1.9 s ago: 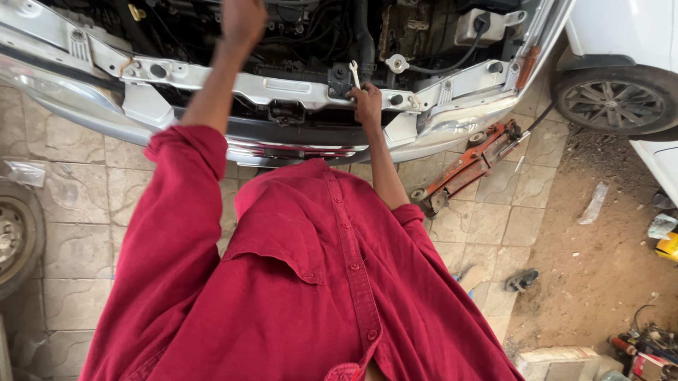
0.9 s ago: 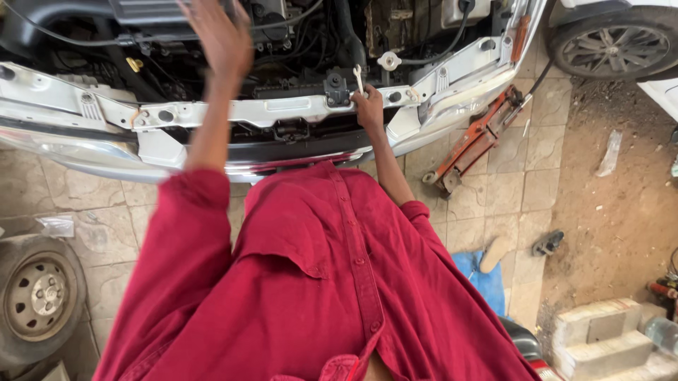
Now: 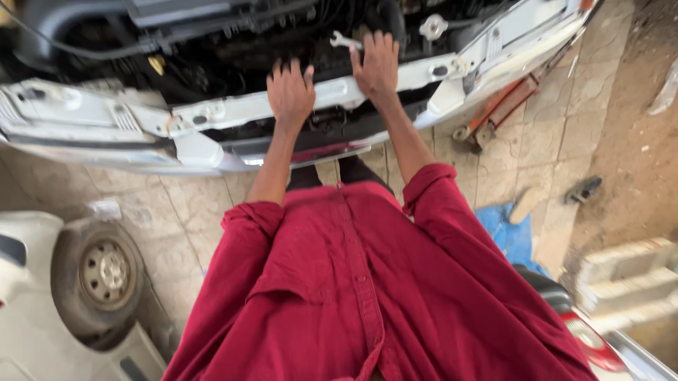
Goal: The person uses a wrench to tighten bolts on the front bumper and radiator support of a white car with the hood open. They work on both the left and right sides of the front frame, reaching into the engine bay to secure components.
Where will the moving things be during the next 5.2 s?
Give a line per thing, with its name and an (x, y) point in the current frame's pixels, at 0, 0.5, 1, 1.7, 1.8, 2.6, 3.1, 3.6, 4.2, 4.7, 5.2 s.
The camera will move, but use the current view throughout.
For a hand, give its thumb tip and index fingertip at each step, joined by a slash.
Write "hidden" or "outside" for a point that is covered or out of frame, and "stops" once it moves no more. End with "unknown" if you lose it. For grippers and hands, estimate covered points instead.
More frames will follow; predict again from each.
silver combination wrench: (354, 43) (354, 55) (358, 50) (353, 50) (343, 47) (288, 19) (303, 14) (288, 29) (283, 33) (286, 30) (291, 35)
left hand: (310, 70)/(295, 64) (314, 22)/(281, 7) (319, 10)/(285, 1) (277, 85)/(267, 81) (272, 92)/(268, 88) (265, 83)/(251, 83) (270, 86)/(260, 87) (269, 87)/(261, 90) stops
right hand: (353, 47)/(363, 45) (353, 55)/(364, 58) (357, 49)/(368, 53) (352, 49)/(362, 50) (341, 44)/(349, 43) (291, 23)/(294, 41) (306, 18)/(317, 27) (285, 35)/(282, 44) (282, 35)/(285, 47) (285, 30)/(284, 49) (290, 36)/(286, 54)

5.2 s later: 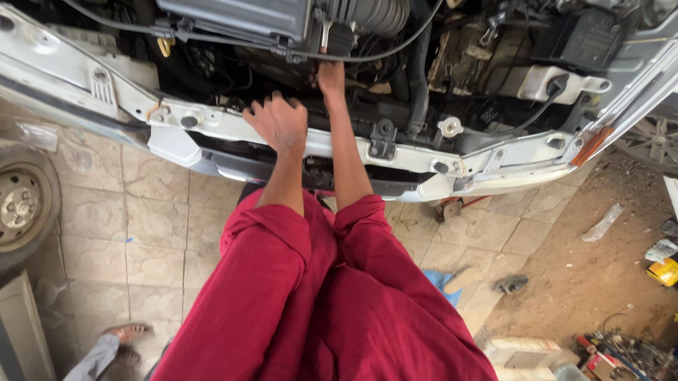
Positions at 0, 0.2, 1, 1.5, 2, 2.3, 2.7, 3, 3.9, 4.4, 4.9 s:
right hand: (323, 44)/(312, 58) (319, 42)/(309, 52) (321, 55)/(315, 55) (308, 54)/(301, 52) (317, 42)/(307, 47) (316, 49)/(307, 59) (309, 46)/(301, 55) (306, 52)/(300, 52) (327, 49)/(320, 60) (309, 48)/(303, 53) (310, 46)/(301, 47)

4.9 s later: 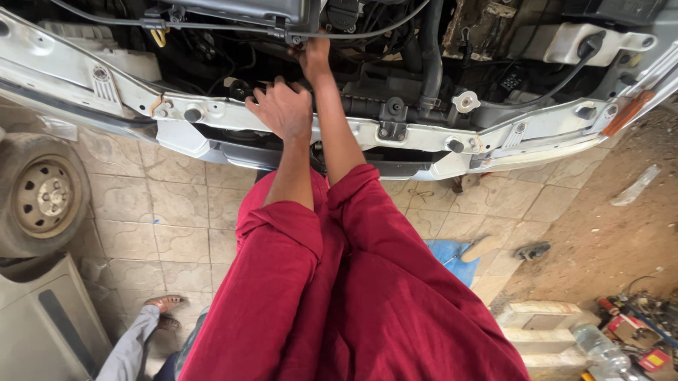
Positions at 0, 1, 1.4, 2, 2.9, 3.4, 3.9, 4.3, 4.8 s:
silver combination wrench: (315, 21) (322, 30) (317, 29) (321, 28) (327, 28) (324, 27) (320, 27) (317, 26) hidden
right hand: (310, 24)/(300, 26) (321, 27)/(309, 33) (313, 27)/(302, 33) (332, 21)/(331, 23) (328, 20)/(327, 29) (314, 18)/(310, 27) (336, 22)/(329, 33) (314, 18)/(308, 27) (334, 22)/(327, 37)

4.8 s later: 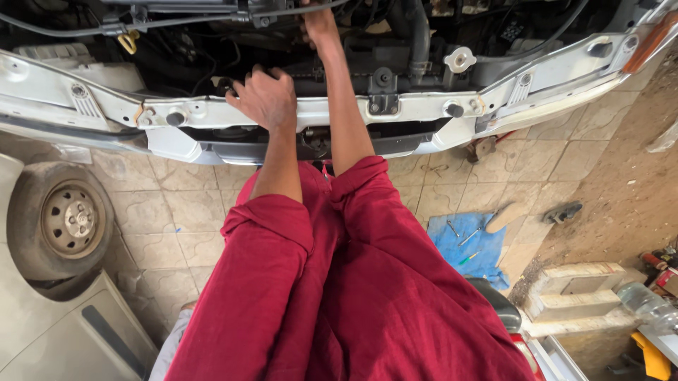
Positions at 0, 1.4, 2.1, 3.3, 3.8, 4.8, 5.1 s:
silver combination wrench: hidden (276, 13) (317, 12) outside outside outside outside
right hand: outside/(300, 16) outside (330, 21)/(316, 30) outside/(304, 6) outside outside outside

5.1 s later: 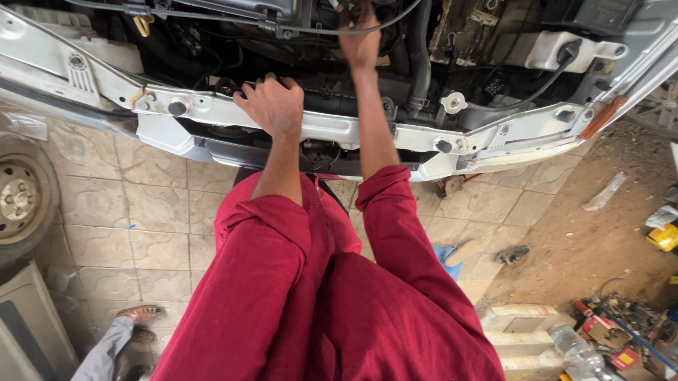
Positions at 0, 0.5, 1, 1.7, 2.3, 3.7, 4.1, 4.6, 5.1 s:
silver combination wrench: (344, 11) (350, 9) (361, 0) (353, 3) outside (325, 11) (370, 79) (360, 218) (368, 220)
left hand: (282, 80)/(275, 85) (282, 83)/(276, 88) (284, 81)/(276, 86) (285, 81)/(278, 87) (285, 80)/(278, 87) (285, 74)/(276, 81) (290, 73)/(278, 69) (156, 231)/(108, 202) (237, 225)/(190, 204)
right hand: (344, 10)/(351, 5) (349, 4)/(355, 6) outside/(365, 14) outside/(359, 5) outside (322, 9)/outside (379, 101)/(380, 92) (365, 230)/(357, 225) (363, 233)/(360, 221)

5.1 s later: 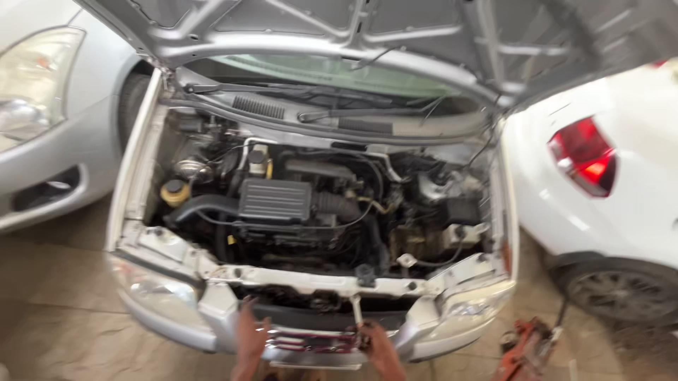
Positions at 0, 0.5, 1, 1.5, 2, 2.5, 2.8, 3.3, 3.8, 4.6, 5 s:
silver combination wrench: (358, 314) (341, 319) (304, 291) (277, 307) (280, 296) (283, 273) (271, 256) (250, 261) (272, 276) (295, 276) (298, 289)
left hand: (271, 321)/(250, 296) (272, 295)/(259, 274) (237, 288)/(229, 272) (239, 288)/(242, 285) (273, 281)/(275, 285) (282, 274)/(280, 264) (269, 260)/(273, 254) (250, 259)/(252, 256) (269, 274)/(272, 272) (255, 288)/(255, 279) (261, 286)/(257, 274)
right hand: (357, 324)/(354, 322) (338, 309)/(335, 308) (303, 298)/(299, 300) (275, 317)/(277, 313) (277, 307)/(279, 305) (287, 298)/(286, 293) (294, 287)/(290, 287) (314, 289)/(311, 288) (278, 292)/(280, 290) (289, 290)/(290, 295) (289, 303)/(292, 307)

